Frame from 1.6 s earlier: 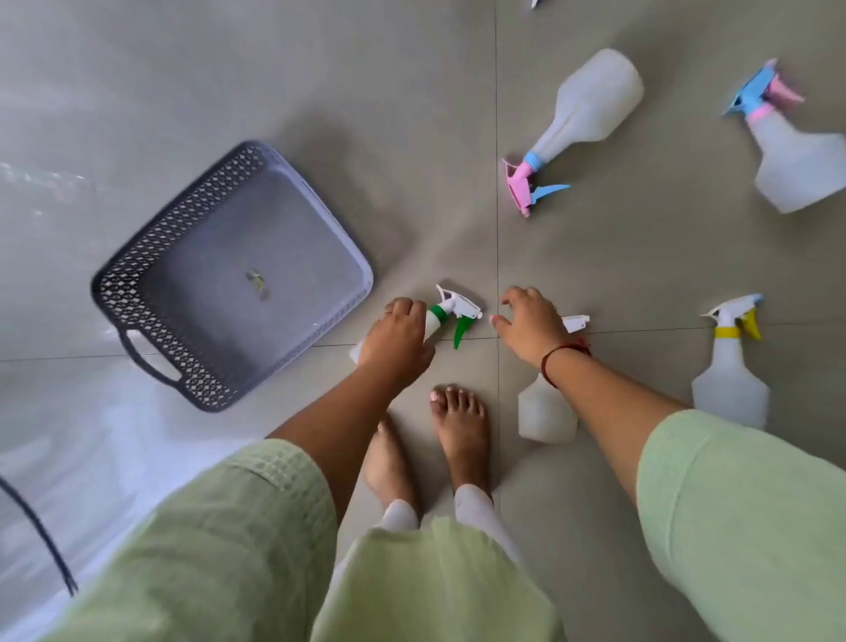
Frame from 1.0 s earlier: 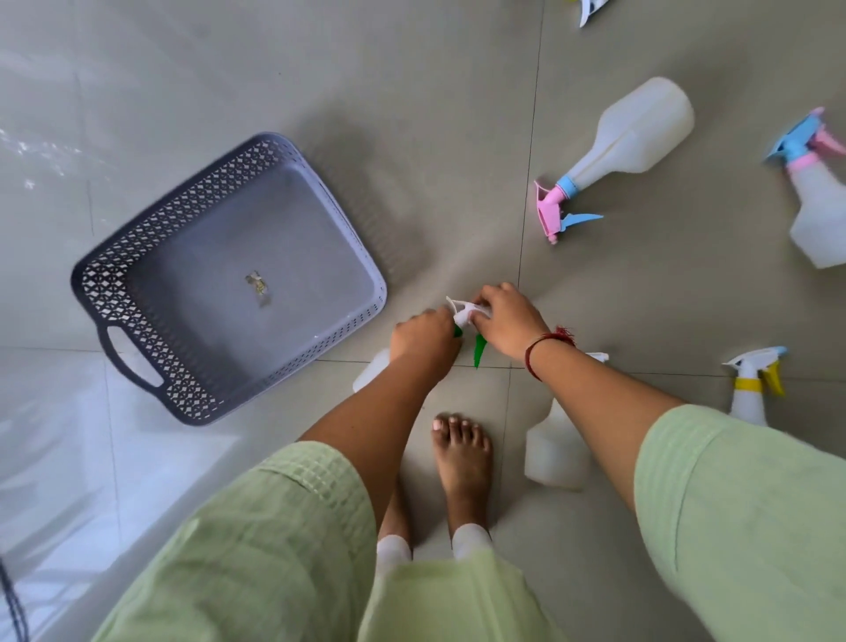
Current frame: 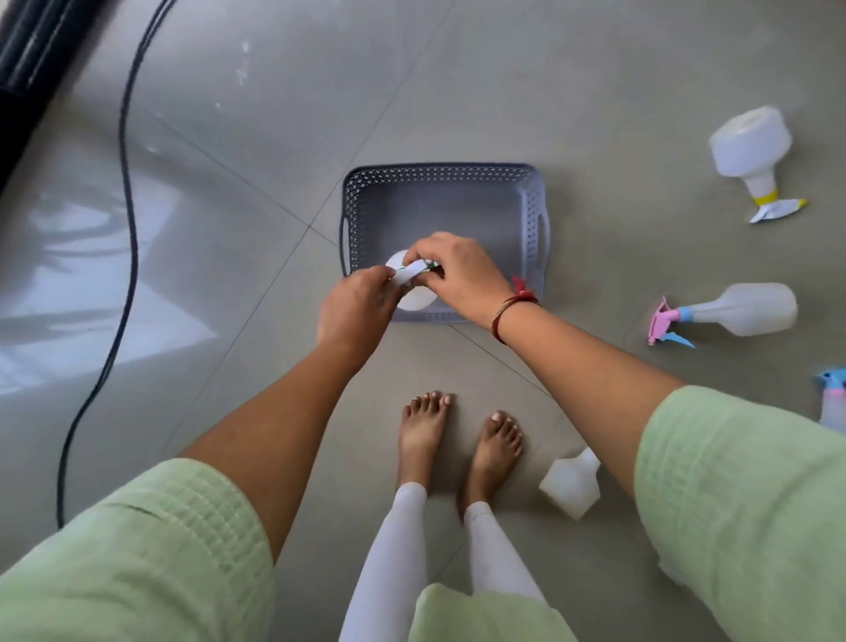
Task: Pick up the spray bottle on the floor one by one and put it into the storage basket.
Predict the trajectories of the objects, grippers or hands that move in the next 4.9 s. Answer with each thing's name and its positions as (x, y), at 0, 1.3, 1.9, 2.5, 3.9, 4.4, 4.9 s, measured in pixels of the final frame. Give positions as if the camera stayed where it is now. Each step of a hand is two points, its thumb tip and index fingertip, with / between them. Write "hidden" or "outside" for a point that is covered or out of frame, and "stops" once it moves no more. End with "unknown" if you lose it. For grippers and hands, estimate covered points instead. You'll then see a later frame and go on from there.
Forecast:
gray plastic storage basket: (446, 232) (446, 232) (446, 232) (446, 232) (440, 243) (478, 256) (533, 314)
spray bottle with green collar and trigger: (414, 279) (463, 312) stops
spray bottle with yellow collar and white nozzle: (575, 479) (575, 479) (576, 472) (611, 395) (389, 218) (433, 223) (506, 263)
left hand: (402, 277)/(388, 286) (539, 350)/(541, 314) (572, 416)/(580, 395) (603, 352)/(589, 326) (384, 200)/(360, 203) (437, 207)/(413, 207) (526, 256)/(506, 247)
right hand: (418, 273)/(407, 265) (599, 374)/(646, 332) (585, 452)/(637, 455) (620, 379)/(667, 350) (530, 267)/(547, 265) (570, 293)/(570, 291) (603, 373)/(602, 370)

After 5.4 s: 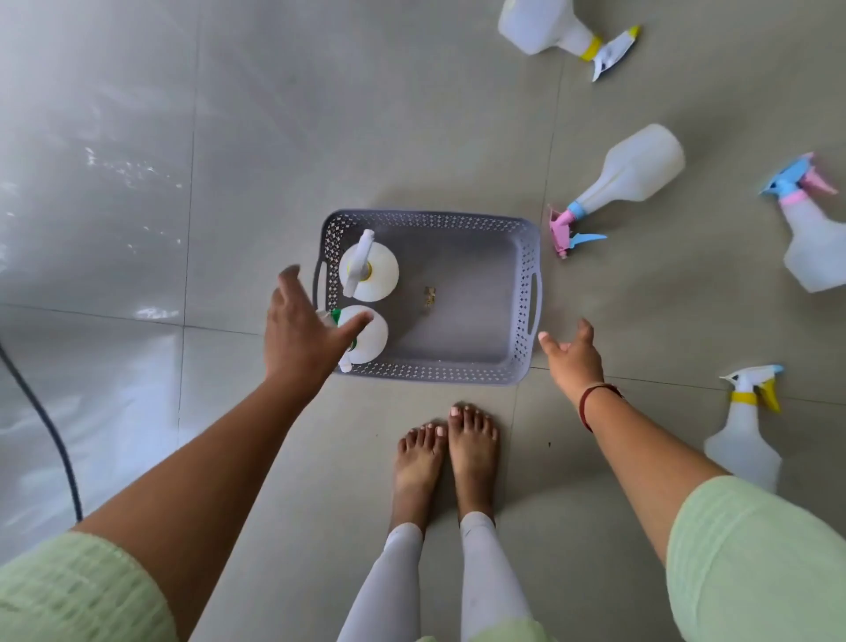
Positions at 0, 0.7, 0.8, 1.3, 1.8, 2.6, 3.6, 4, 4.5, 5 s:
spray bottle with yellow trigger and blue nozzle: (743, 442) (743, 442) (743, 442) (752, 443) (713, 442) (621, 322) (430, 319) (423, 324) stops
left hand: (370, 317)/(302, 272) (368, 362)/(322, 300) (376, 366)/(327, 304) (683, 348)/(673, 310) (659, 344)/(663, 342) (686, 282)/(646, 262) (433, 323)/(413, 317) (454, 323)/(400, 312) (515, 185)/(476, 143) (532, 174)/(519, 142)
right hand: (543, 332)/(582, 320) (606, 347)/(636, 340) (627, 355)/(655, 348) (792, 403)/(806, 395) (737, 414)/(770, 430) (635, 319)/(645, 296) (535, 275)/(530, 249) (528, 256)/(529, 235) (547, 154)/(565, 114) (576, 75)/(603, 15)

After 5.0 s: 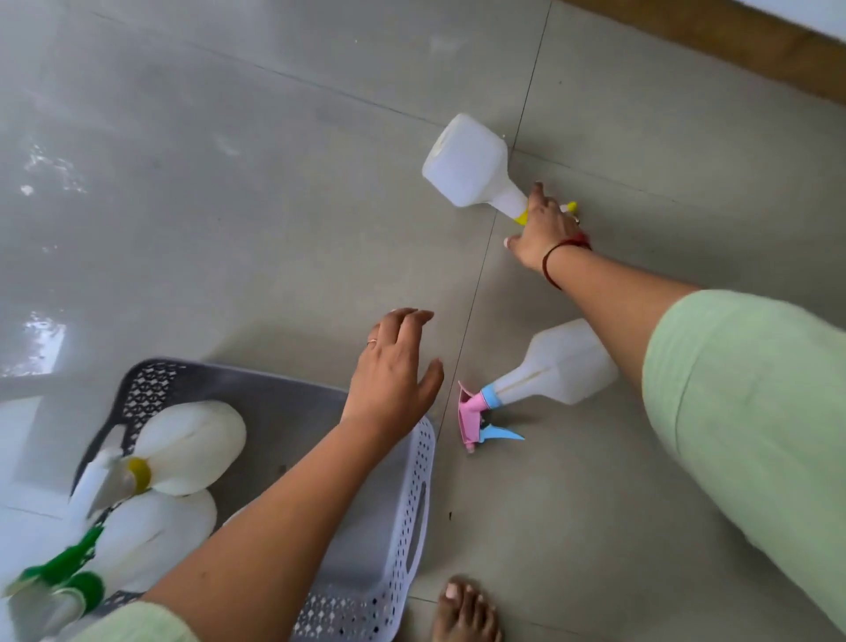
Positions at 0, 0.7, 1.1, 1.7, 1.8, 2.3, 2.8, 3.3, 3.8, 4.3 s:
spray bottle with yellow collar and yellow nozzle: (482, 176) (352, 347) (287, 462) (274, 472) (269, 462) (267, 466) (270, 463) (274, 469) (280, 461) (280, 461)
left hand: (435, 359)/(425, 313) (460, 584)/(436, 510) (332, 585)/(312, 501) (322, 619)/(268, 541) outside/(292, 601) outside/(151, 612) outside outside outside/(138, 604) (568, 596)/(544, 465)
right hand: (508, 239)/(542, 184) (438, 402)/(447, 375) (340, 473)/(338, 452) (235, 476)/(252, 462) (212, 478)/(252, 462) (241, 519)/(212, 453) (233, 476)/(205, 483) (239, 490)/(212, 506) (274, 498)/(212, 461) (656, 508)/(660, 408)

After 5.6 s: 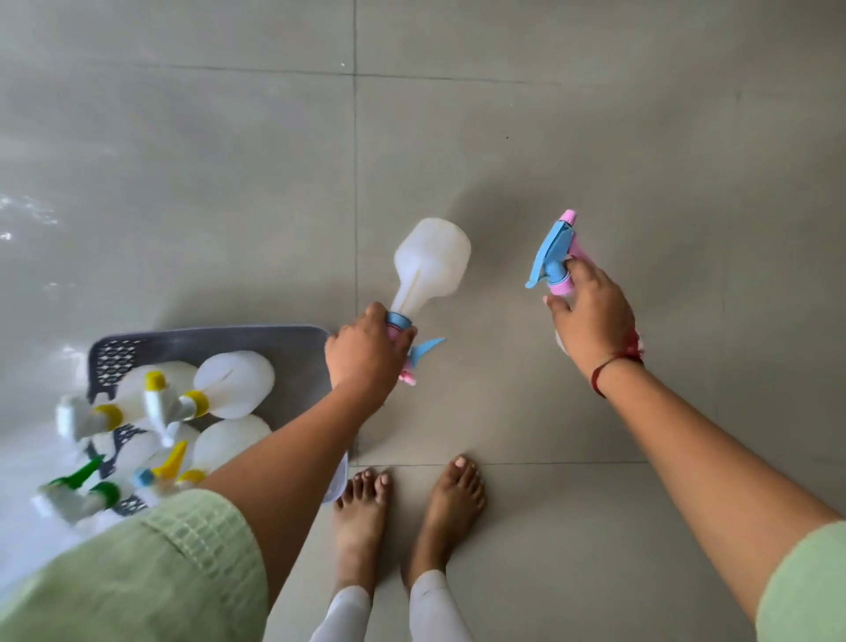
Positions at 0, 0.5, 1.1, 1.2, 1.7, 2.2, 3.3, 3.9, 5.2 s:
spray bottle with green collar and trigger: (135, 470) (135, 470) (135, 470) (135, 470) (135, 470) (135, 470) (135, 470) (135, 470) (118, 485)
spray bottle with yellow collar and white nozzle: (139, 394) (139, 394) (139, 394) (139, 394) (139, 394) (139, 394) (139, 394) (139, 394) (164, 383)
spray bottle with pink head and blue trigger: (423, 274) (270, 360) (222, 542) (243, 537) (239, 516) (255, 490) (264, 481) (266, 485) (285, 474)
spray bottle with blue head and pink trigger: (571, 302) (337, 361) (262, 426) (260, 420) (287, 417) (300, 391) (312, 379) (318, 371) (356, 363)
left hand: (408, 323)/(384, 328) (249, 418)/(220, 402) (216, 568)/(192, 536) (225, 560)/(209, 534) (248, 541)/(237, 539) (241, 535)/(249, 538) (266, 505)/(220, 502) (253, 518)/(226, 509) (62, 524)/(63, 517)
right hand: (552, 295)/(564, 268) (349, 371)/(336, 336) (269, 447)/(235, 421) (272, 438)/(234, 422) (264, 379)/(258, 397) (262, 431)/(262, 424) (222, 409)/(283, 394) (195, 410)/(275, 396) (33, 432)/(56, 447)

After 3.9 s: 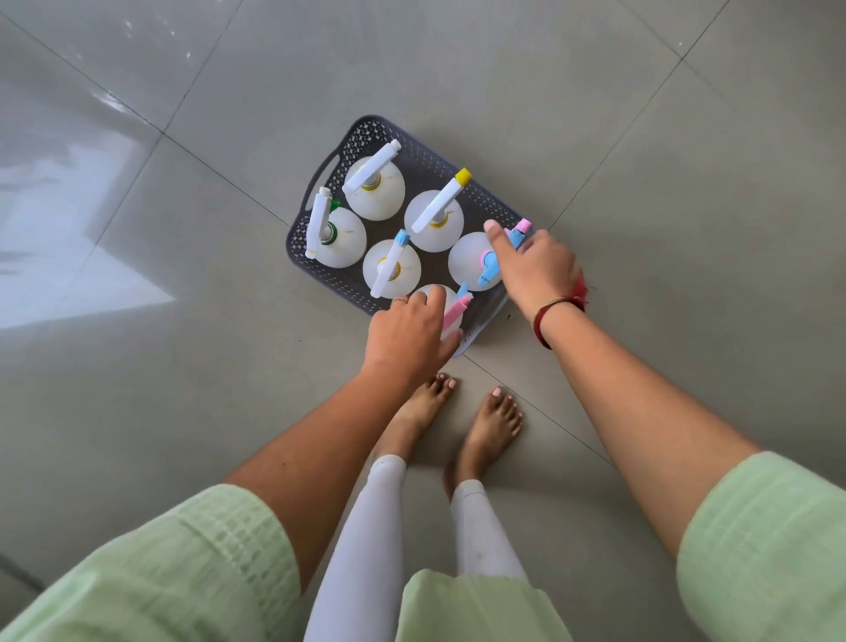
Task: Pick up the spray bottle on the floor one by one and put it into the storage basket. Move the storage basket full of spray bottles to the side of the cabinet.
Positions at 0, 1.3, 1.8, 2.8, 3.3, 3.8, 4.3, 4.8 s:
gray plastic storage basket: (411, 237) (411, 237) (411, 237) (415, 241) (414, 248) (443, 243) (674, 181) hidden
spray bottle with pink head and blue trigger: (440, 310) (548, 303) stops
spray bottle with blue head and pink trigger: (481, 259) (491, 276) stops
left hand: (460, 321)/(433, 303) (310, 230)/(305, 227) (321, 238)/(297, 223) (319, 203)/(307, 190) unknown
right hand: (493, 218)/(520, 251) (355, 149)/(361, 172) (355, 131)/(369, 172) (485, 284)/(492, 275) (493, 288)/(500, 277) (563, 291)/(564, 275) outside unknown

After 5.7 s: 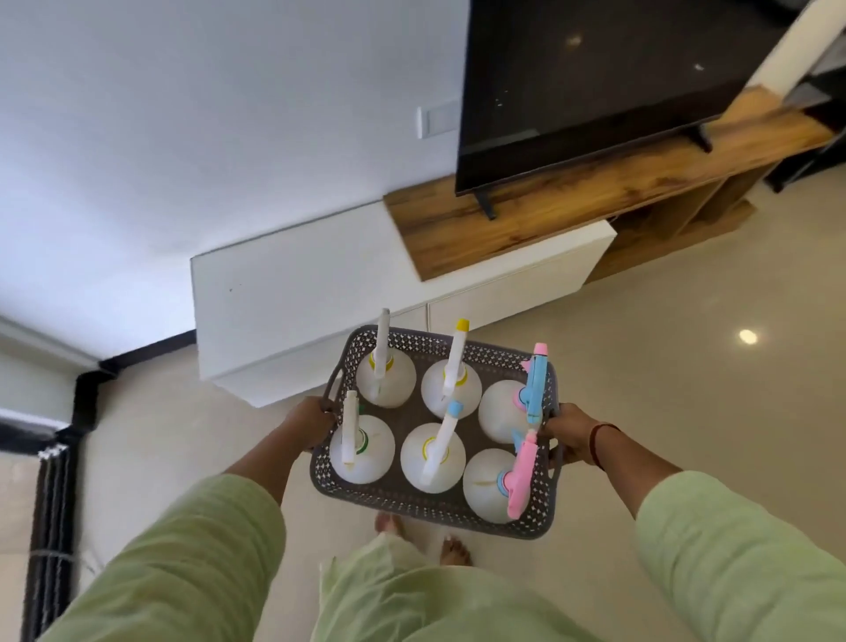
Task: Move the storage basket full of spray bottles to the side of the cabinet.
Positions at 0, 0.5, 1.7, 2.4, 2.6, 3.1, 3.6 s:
gray plastic storage basket: (436, 430) (495, 369) (519, 392) (518, 399) (519, 395) stops
left hand: (332, 414)/(336, 417) (429, 311)/(429, 313) (495, 347)/(493, 351) (489, 361)/(488, 364) (488, 358)/(487, 357) (465, 352)/(465, 357) (428, 355)/(431, 360)
right hand: (543, 437)/(533, 429) (576, 421)/(576, 418) (546, 439)/(545, 441) (550, 438)/(550, 438) (551, 437)/(550, 439) (550, 423)/(546, 426) (505, 368)/(502, 370)

